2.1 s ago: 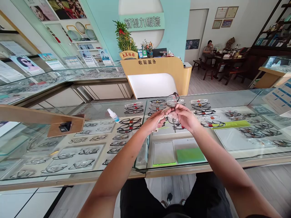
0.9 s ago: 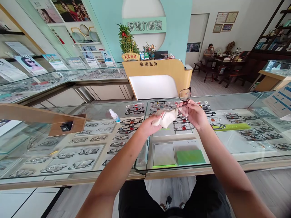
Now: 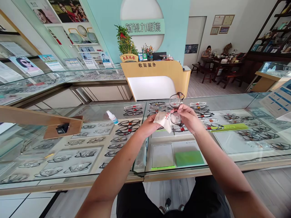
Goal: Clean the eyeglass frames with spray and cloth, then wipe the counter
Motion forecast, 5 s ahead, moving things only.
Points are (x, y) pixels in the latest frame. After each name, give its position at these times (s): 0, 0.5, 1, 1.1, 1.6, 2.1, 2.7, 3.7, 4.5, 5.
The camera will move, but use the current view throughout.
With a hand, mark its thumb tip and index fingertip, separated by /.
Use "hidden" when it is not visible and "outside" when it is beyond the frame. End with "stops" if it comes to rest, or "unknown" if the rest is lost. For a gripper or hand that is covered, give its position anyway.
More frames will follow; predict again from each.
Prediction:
dark brown translucent eyeglasses: (176, 109) (173, 110) (170, 112) (170, 112) (170, 112) (171, 111) (170, 112) (169, 112) (167, 113) (171, 113)
beige cleaning cloth: (163, 120) (164, 120) (168, 121) (168, 122) (169, 123) (170, 122) (169, 121) (170, 124) (167, 124) (172, 125)
left hand: (165, 125)/(166, 117) (170, 125)/(167, 117) (175, 126)/(163, 118) (175, 126)/(161, 121) (169, 119)/(166, 120) (173, 123)/(171, 118) (174, 123)/(167, 120) (176, 126)/(172, 126) (168, 118)/(169, 120) (170, 121)/(172, 120)
right hand: (178, 110)/(180, 112) (174, 112)/(176, 114) (172, 114)/(174, 115) (171, 114)/(173, 115) (172, 114)/(173, 114) (172, 113)/(173, 114) (172, 113)/(173, 115) (172, 113)/(172, 115) (170, 116)/(171, 119) (173, 113)/(175, 116)

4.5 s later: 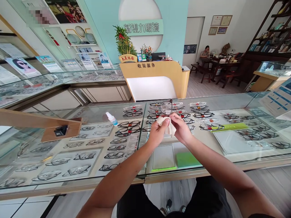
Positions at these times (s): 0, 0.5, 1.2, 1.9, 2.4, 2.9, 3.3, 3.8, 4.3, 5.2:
dark brown translucent eyeglasses: (167, 114) (172, 113) (170, 114) (171, 113) (171, 113) (169, 119) (170, 121) (167, 123) stops
beige cleaning cloth: (167, 125) (172, 125) (169, 126) (171, 125) (168, 123) (159, 117) (161, 117) stops
left hand: (169, 119)/(170, 121) (171, 122)/(172, 121) (170, 121)/(171, 122) (176, 128)/(172, 124) (164, 116)/(167, 120) (154, 110)/(161, 112) (161, 115)/(162, 116) (163, 116)/(162, 119) (166, 122)/(163, 115) (167, 122)/(164, 116)
right hand: (171, 116)/(172, 120) (174, 114)/(176, 117) (171, 116)/(173, 120) (173, 113)/(174, 117) (173, 114)/(173, 117) (169, 118)/(171, 122) (168, 120)/(169, 124) (166, 123)/(164, 126) (168, 121)/(168, 123) (167, 123)/(165, 123)

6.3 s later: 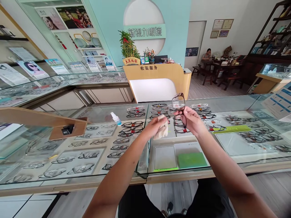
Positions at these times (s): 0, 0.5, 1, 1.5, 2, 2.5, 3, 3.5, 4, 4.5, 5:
dark brown translucent eyeglasses: (181, 111) (178, 115) (170, 119) (174, 117) (157, 68) (163, 73) (167, 73) (168, 74) (171, 74) (172, 73) (173, 73)
beige cleaning cloth: (161, 127) (175, 149) stops
left hand: (167, 118)/(168, 123) (180, 136)/(176, 137) (172, 125)/(165, 109) (171, 124)/(162, 110) (153, 84)/(114, 56) (157, 86)/(126, 62) (162, 87)/(130, 61) (163, 88)/(133, 61) (163, 87)/(140, 59) (164, 88)/(145, 58) (162, 88)/(143, 59)
right hand: (183, 111)/(182, 114) (183, 115)/(184, 119) (176, 119)/(178, 125) (189, 108)/(186, 109) (233, 61)/(213, 84) (177, 89)/(194, 55) (178, 87)/(192, 57) (179, 86)/(191, 60) (180, 86)/(190, 65) (181, 85)/(191, 63) (182, 85)/(192, 63)

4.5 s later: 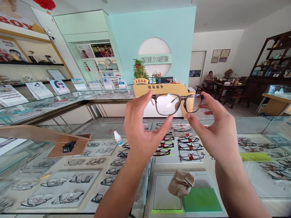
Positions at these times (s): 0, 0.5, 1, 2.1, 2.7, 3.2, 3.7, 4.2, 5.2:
dark brown translucent eyeglasses: (180, 103) (181, 103) (178, 101) (173, 102) (174, 103) (173, 101) (174, 101) (172, 101) (175, 102)
left hand: (171, 117)/(154, 92) (169, 117)/(153, 92) (166, 114)/(152, 93) (165, 113)/(146, 93) (168, 115)/(143, 93) (167, 112)/(145, 92) (168, 112)/(150, 92) (167, 111)/(145, 93) (170, 111)/(149, 92)
right hand: (189, 114)/(198, 93) (190, 114)/(199, 93) (190, 117)/(211, 86) (183, 117)/(203, 88) (182, 115)/(194, 91) (183, 114)/(200, 88) (182, 116)/(204, 87) (194, 110)/(200, 90) (208, 101)/(198, 95)

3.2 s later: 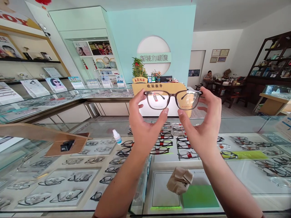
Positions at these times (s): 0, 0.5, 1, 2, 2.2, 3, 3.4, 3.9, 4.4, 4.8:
dark brown translucent eyeglasses: (172, 99) (172, 100) (171, 100) (174, 100) (176, 101) (174, 102) (175, 104) (179, 105) (174, 106) (157, 116)
left hand: (166, 111)/(145, 91) (167, 110)/(149, 91) (166, 110)/(144, 91) (169, 110)/(148, 91) (170, 110)/(150, 91) (170, 117)/(148, 95) (178, 123)/(146, 95) (165, 102)/(173, 111) (166, 109)/(180, 123) (181, 174)/(174, 179)
right hand: (181, 112)/(199, 87) (181, 114)/(202, 86) (193, 109)/(198, 89) (207, 99)/(197, 94) (209, 99)/(198, 94) (205, 98)/(195, 99) (202, 98)/(192, 98) (180, 114)/(179, 111) (178, 119)/(176, 118) (161, 125)/(160, 126)

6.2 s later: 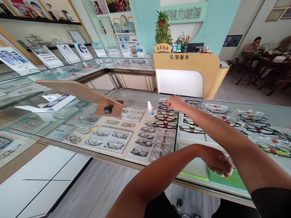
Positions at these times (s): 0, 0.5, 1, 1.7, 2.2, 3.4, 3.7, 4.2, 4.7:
beige cleaning cloth: (225, 167) (222, 167) (221, 161) stops
black eyeglasses: (165, 107) (165, 104) (213, 96) (214, 121) (210, 124) (210, 126) (217, 128) (236, 115) (225, 117)
left hand: (231, 181)/(224, 177) (229, 183)/(223, 176) (225, 147)/(221, 146) (217, 128)/(210, 127) (216, 121)/(210, 123) (212, 125)/(207, 123) (203, 119)/(204, 119) (224, 127)/(221, 127) (227, 129)/(221, 130)
right hand: (169, 106)/(168, 108) (169, 105)/(168, 106) (216, 104)/(215, 102) (235, 121)/(228, 122) (235, 122)/(224, 127) (224, 128)/(221, 129) (230, 129)/(231, 132) (263, 118)/(254, 121) (253, 123)/(244, 124)

